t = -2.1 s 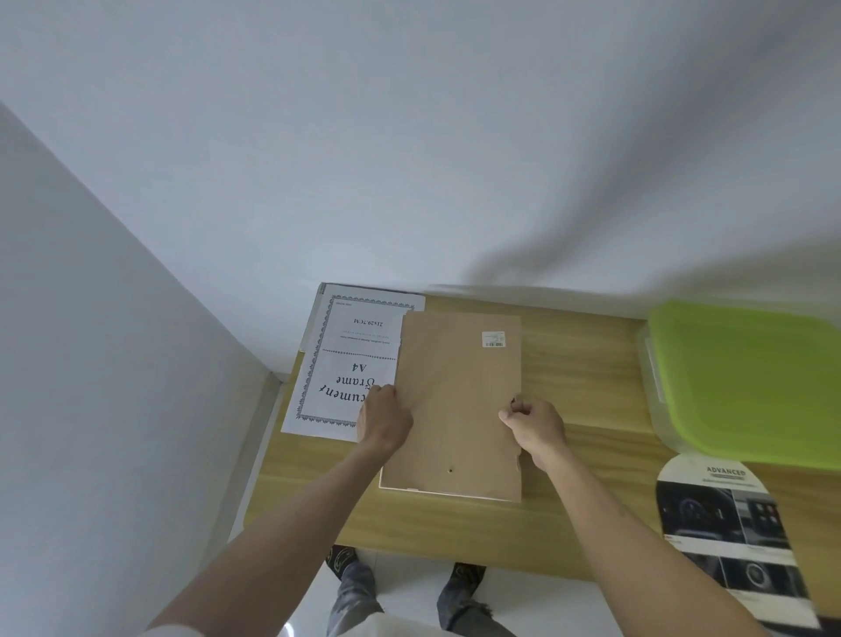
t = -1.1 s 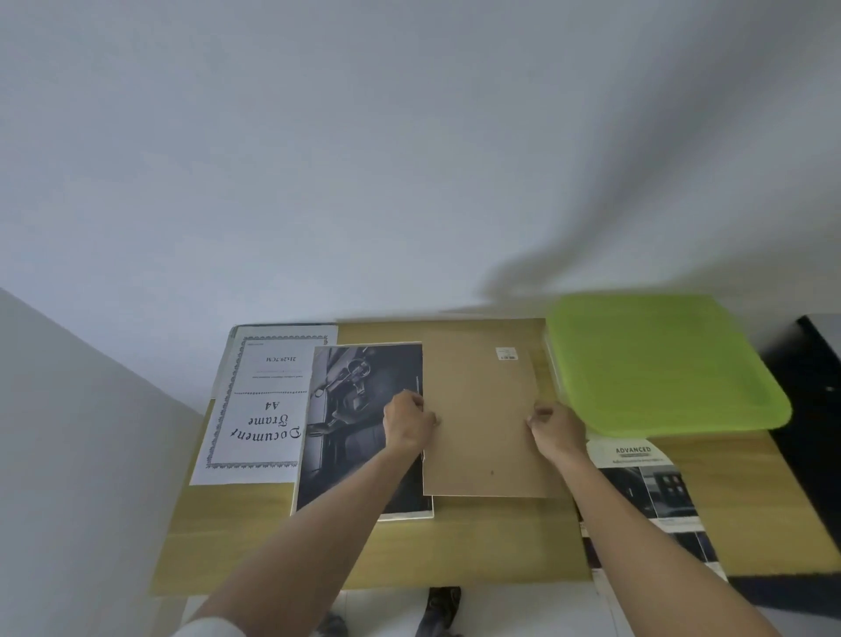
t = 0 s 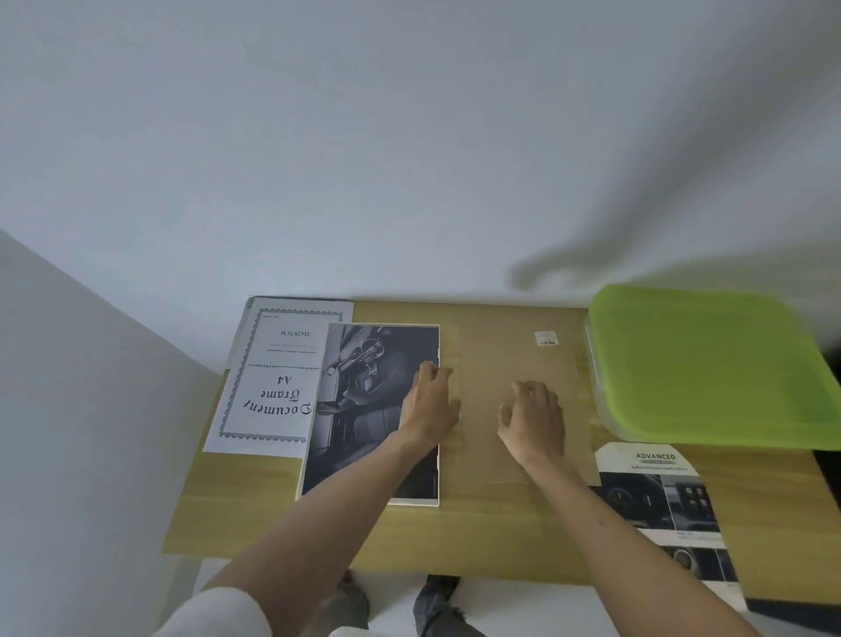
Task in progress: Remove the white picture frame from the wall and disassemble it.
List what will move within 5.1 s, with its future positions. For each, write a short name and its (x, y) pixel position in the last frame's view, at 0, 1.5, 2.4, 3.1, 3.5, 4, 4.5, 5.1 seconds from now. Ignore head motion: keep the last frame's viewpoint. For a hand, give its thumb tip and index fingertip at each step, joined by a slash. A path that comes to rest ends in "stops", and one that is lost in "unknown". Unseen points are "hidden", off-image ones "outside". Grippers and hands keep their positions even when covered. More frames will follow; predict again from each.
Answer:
dark car interior print: (376, 408) (383, 409) (417, 446) (579, 519) (657, 511) (659, 504) (661, 498) (681, 481)
left hand: (456, 399)/(449, 370) (354, 459)/(324, 392) (324, 438)/(341, 401) (510, 495)/(503, 466) (607, 484)/(594, 452) (655, 544)/(638, 495) (651, 534)/(641, 487) (575, 488)/(555, 451)
right hand: (506, 405)/(515, 384) (406, 422)/(411, 401) (469, 400)/(506, 362) (701, 539)/(690, 499) (806, 543)/(800, 504) (755, 537)/(756, 496) (756, 532)/(757, 492) (645, 511)/(646, 475)

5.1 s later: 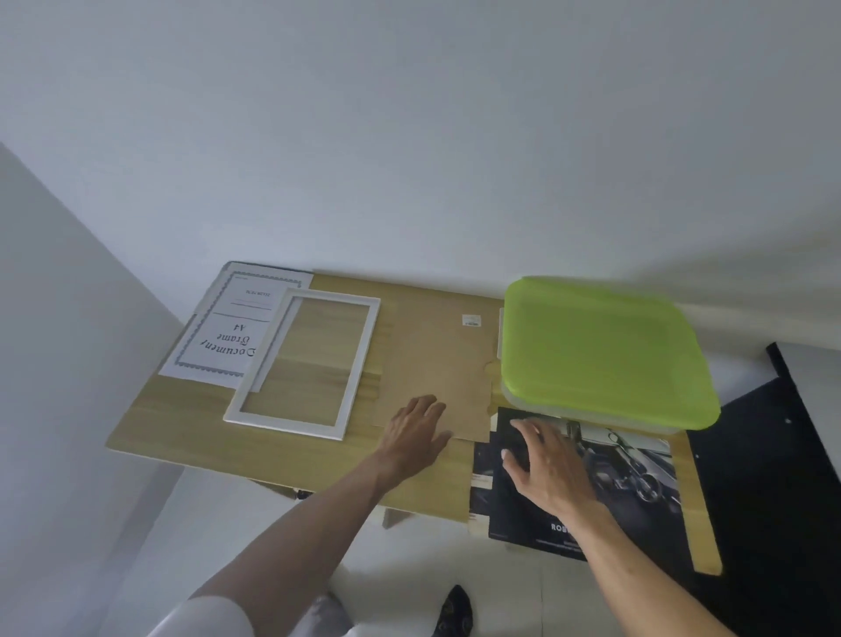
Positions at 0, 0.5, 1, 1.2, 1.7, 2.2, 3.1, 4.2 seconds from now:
"Document Frame A4" sheet: (239, 324) (239, 324) (237, 323) (239, 323) (238, 323) (231, 322) (184, 223) (323, 345)
left hand: (450, 429)/(444, 400) (276, 358)/(271, 339) (222, 362)/(203, 329) (225, 366)/(207, 333) (219, 359)/(204, 328) (184, 380)/(201, 347) (117, 176)/(114, 174) (270, 332)/(281, 311)
right hand: (508, 456)/(518, 430) (324, 375)/(338, 354) (228, 374)/(242, 340) (238, 376)/(252, 343) (229, 379)/(245, 339) (227, 368)/(236, 355) (195, 179)/(210, 164) (364, 346)/(377, 329)

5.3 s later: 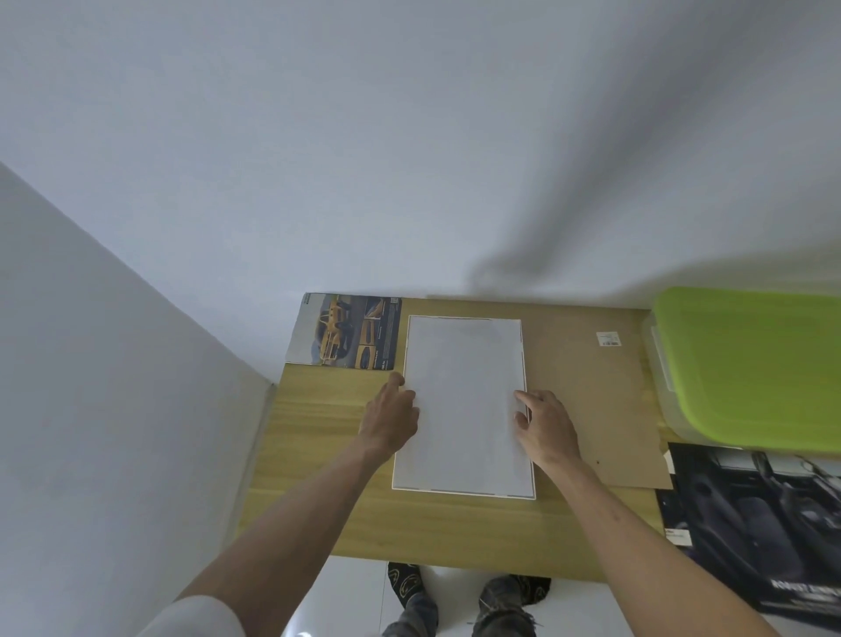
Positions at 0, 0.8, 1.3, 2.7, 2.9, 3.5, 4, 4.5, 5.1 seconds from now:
large brown backing board: (591, 391) (591, 391) (590, 393) (469, 380) (454, 389) (453, 406) stops
left hand: (412, 405)/(406, 404) (408, 407)/(403, 394) (561, 418)/(546, 400) (405, 419)/(408, 382) (386, 433)/(395, 394) (390, 428)/(385, 425) (391, 428)/(411, 350) (395, 432)/(411, 353) (404, 382)/(385, 359)
right hand: (522, 411)/(520, 391) (516, 411)/(515, 390) (617, 429)/(634, 403) (512, 435)/(528, 392) (493, 444)/(510, 402) (489, 457)/(507, 437) (487, 456)/(500, 361) (487, 457)/(501, 366) (501, 415)/(513, 404)

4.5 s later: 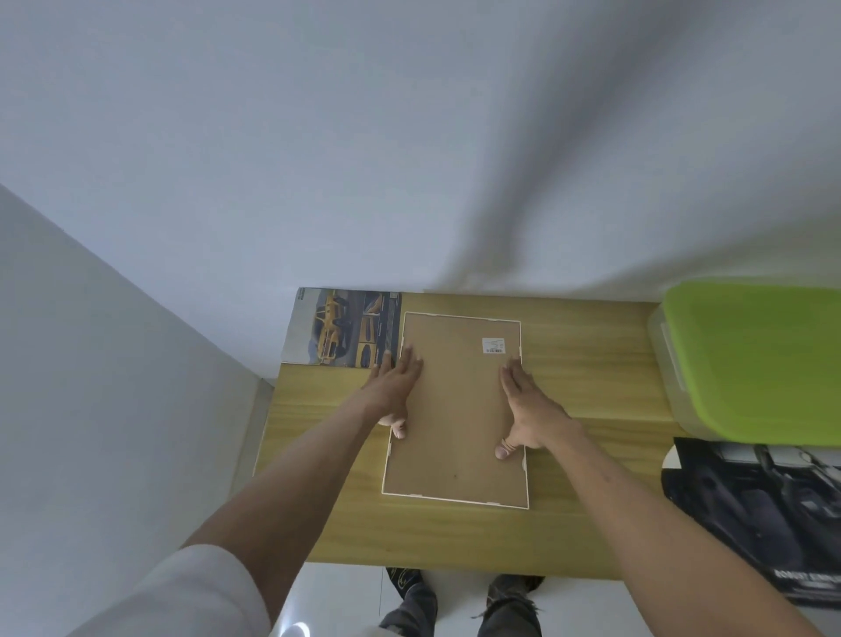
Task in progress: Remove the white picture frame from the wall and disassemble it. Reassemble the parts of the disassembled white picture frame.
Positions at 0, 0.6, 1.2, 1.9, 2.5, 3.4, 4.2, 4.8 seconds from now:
large brown backing board: (459, 406) (463, 406) (517, 369) hidden hidden hidden hidden hidden
large white picture frame: (459, 407) (463, 407) (513, 368) (741, 339) outside outside outside outside
"Document Frame A4" sheet: hidden hidden hidden (705, 324) outside outside outside outside
left hand: (401, 434)/(416, 351) (411, 384)/(390, 359) (472, 346)/(458, 345) outside/(773, 235) outside outside outside unknown
right hand: (497, 457)/(508, 364) (510, 415)/(522, 402) (589, 374)/(608, 334) outside outside outside outside unknown

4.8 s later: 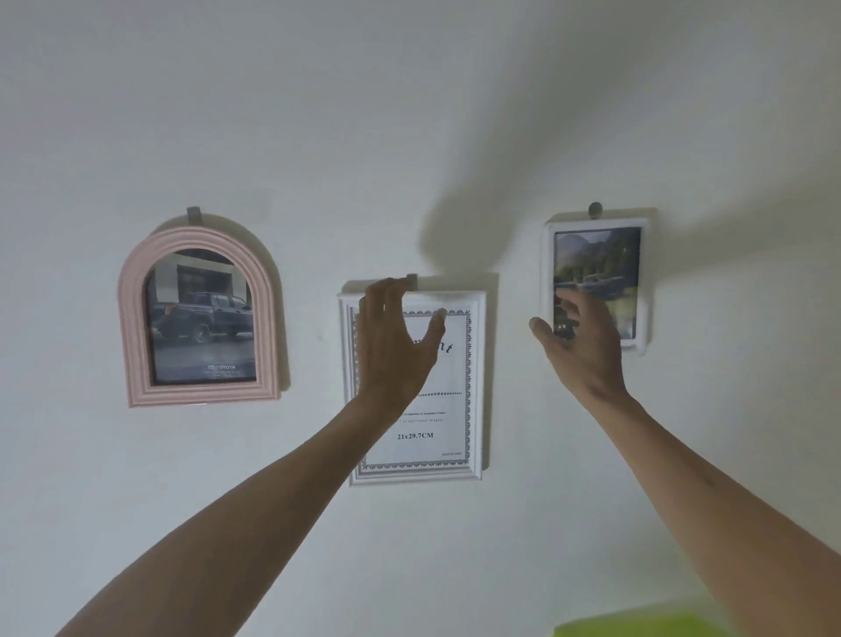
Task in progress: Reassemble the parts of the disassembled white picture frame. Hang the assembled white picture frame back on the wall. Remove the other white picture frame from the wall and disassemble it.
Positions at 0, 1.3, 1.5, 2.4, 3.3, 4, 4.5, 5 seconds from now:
small white picture frame: (597, 284) (591, 306) (578, 332) outside outside outside outside outside
truck photo with specification table on its back: (598, 281) (591, 305) (579, 332) outside hidden hidden hidden hidden
left hand: (439, 312)/(411, 281) (555, 318)/(551, 302) (538, 347)/(534, 329) outside outside outside outside outside
right hand: (535, 321)/(557, 293) (652, 310)/(656, 291) (642, 337)/(647, 315) outside/(481, 621) outside outside outside outside

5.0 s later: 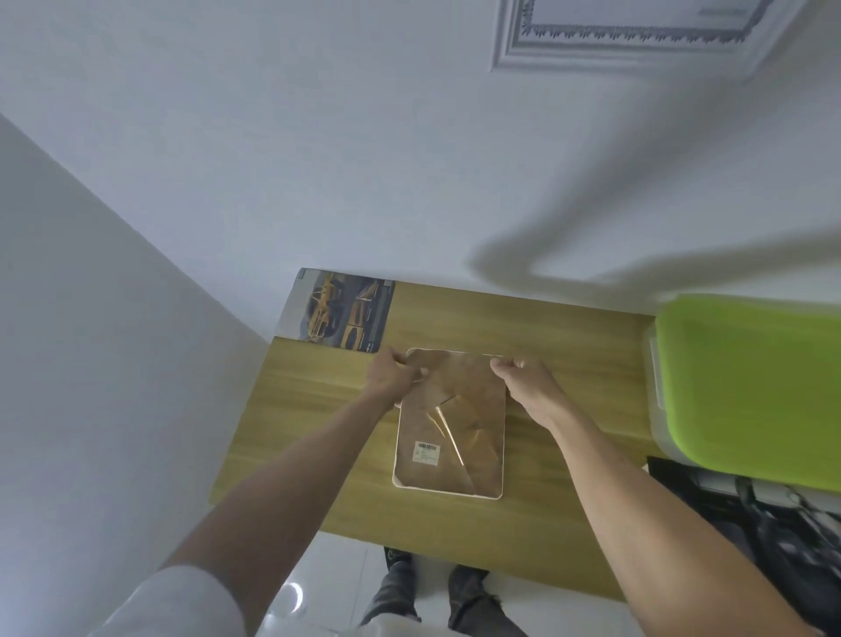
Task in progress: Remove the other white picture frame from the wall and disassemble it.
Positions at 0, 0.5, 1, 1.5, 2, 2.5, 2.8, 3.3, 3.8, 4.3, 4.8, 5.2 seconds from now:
small brown backing with stand: (452, 423) (446, 426) (443, 427) (455, 401) (546, 398) (578, 395) stops
truck photo with specification table on its back: hidden hidden hidden (440, 445) (440, 445) (440, 445) (440, 445) (440, 445) (439, 433) (433, 434) (433, 428) (477, 445)
left hand: (427, 372)/(409, 365) (428, 371)/(414, 373) (403, 410)/(407, 382) (408, 393)/(414, 354) (523, 411)/(511, 359) (540, 425)/(536, 397) (545, 427)/(536, 408) (443, 416)/(428, 393) (408, 434)/(407, 426) (394, 425)/(398, 424) (397, 427)/(393, 418) (435, 440)/(430, 431)
right hand: (495, 365)/(494, 374) (493, 410)/(491, 410) (492, 410)/(489, 407) (491, 424)/(516, 379) (562, 436)/(592, 390) (609, 430)/(615, 411) (607, 432)/(613, 408) (499, 431)/(500, 411) (469, 450)/(483, 435) (468, 450)/(483, 424) (479, 434)/(493, 413) (532, 448)/(531, 424)

